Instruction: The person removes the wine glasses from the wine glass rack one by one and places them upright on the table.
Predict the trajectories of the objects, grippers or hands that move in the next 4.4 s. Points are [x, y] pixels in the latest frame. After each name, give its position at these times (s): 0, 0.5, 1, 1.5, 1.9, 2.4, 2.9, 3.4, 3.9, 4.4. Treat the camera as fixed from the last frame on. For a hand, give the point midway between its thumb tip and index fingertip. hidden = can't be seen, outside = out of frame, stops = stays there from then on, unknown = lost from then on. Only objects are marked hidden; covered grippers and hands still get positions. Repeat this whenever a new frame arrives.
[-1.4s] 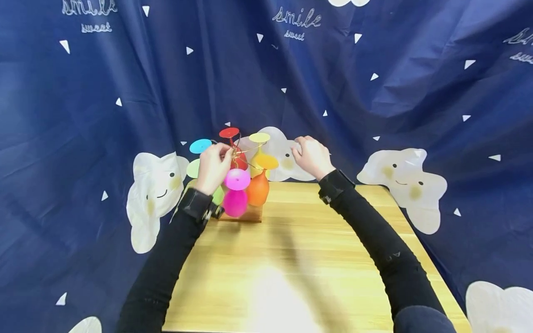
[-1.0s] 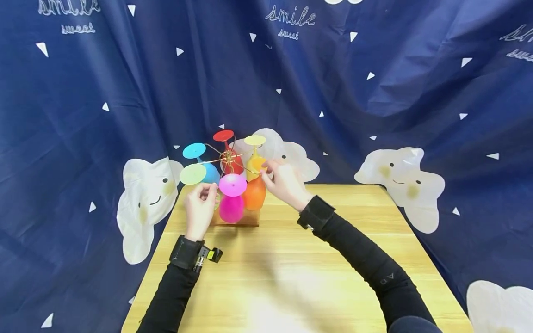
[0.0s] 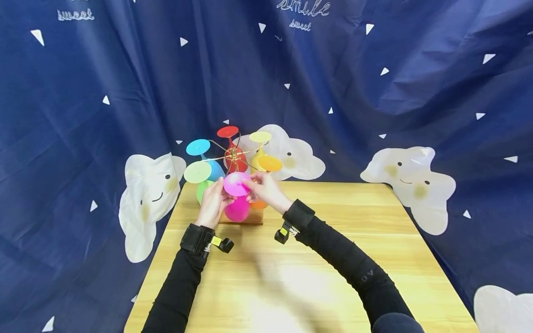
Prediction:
pink plastic wine glass: [237, 200] [235, 198] [234, 197] [231, 184] [239, 184] [249, 193] [266, 210] [275, 228] [290, 216] [311, 215]
left hand: [226, 181] [228, 183] [228, 183] [229, 183] [230, 183] [230, 182] [253, 214] [268, 221] [284, 207] [307, 209]
right hand: [243, 183] [245, 182] [239, 176] [237, 165] [248, 164] [262, 175] [278, 196] [283, 227] [304, 199] [311, 207]

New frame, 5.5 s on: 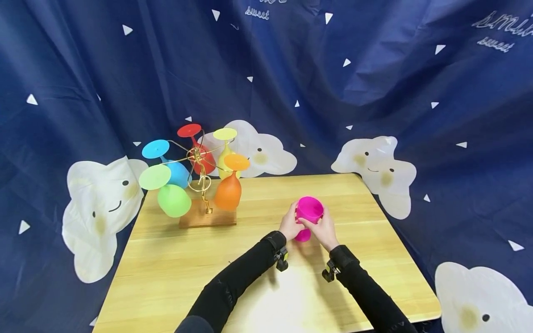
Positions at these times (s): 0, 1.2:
left hand: [303, 214] [283, 198]
right hand: [310, 212] [304, 189]

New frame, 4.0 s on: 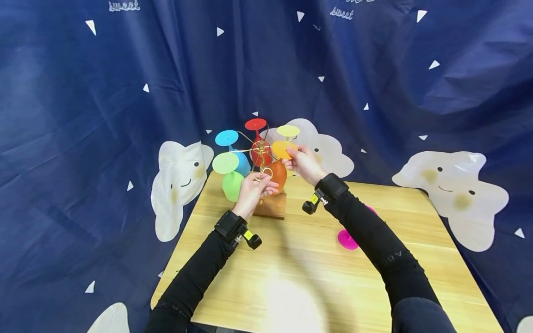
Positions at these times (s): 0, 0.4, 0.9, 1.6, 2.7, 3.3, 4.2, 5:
orange plastic wine glass: [279, 169] [283, 166] [292, 170] [310, 190] [319, 199] [325, 210] [328, 205] [330, 203]
left hand: [269, 177] [270, 177] [269, 177] [296, 197] [311, 191] [319, 203] stops
right hand: [286, 149] [295, 145] [306, 149] [324, 175] [338, 200] [326, 204] [328, 203] [334, 199]

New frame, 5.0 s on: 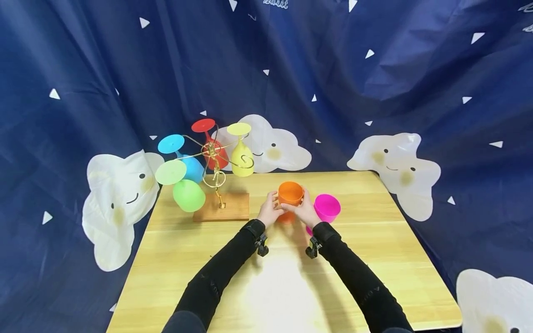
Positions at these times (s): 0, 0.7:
left hand: [282, 199] [271, 187]
right hand: [293, 194] [291, 169]

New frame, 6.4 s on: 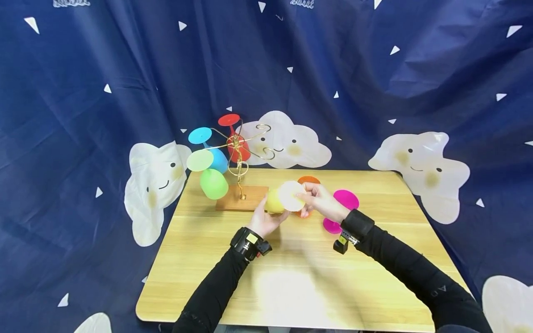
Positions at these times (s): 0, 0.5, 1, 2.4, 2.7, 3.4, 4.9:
yellow plastic wine glass: [281, 198] [295, 200] [311, 214] [315, 217] [307, 227] stops
left hand: [274, 198] [281, 190] [306, 210] [301, 210] [290, 204] [227, 184] [199, 151]
right hand: [296, 195] [297, 190] [311, 211] [318, 205] [309, 193] [246, 172] [231, 168]

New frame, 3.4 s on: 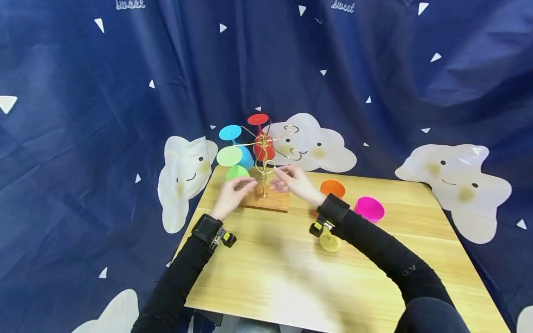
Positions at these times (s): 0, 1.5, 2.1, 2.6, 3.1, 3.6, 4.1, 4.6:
green plastic wine glass: [236, 170] [244, 168] [245, 170] [245, 169] [241, 172] [239, 170] [245, 163] [252, 179]
left hand: [254, 182] [229, 148] [230, 147] [229, 145] [225, 148] [222, 145] [228, 140] [235, 156]
right hand: [274, 171] [259, 166] stops

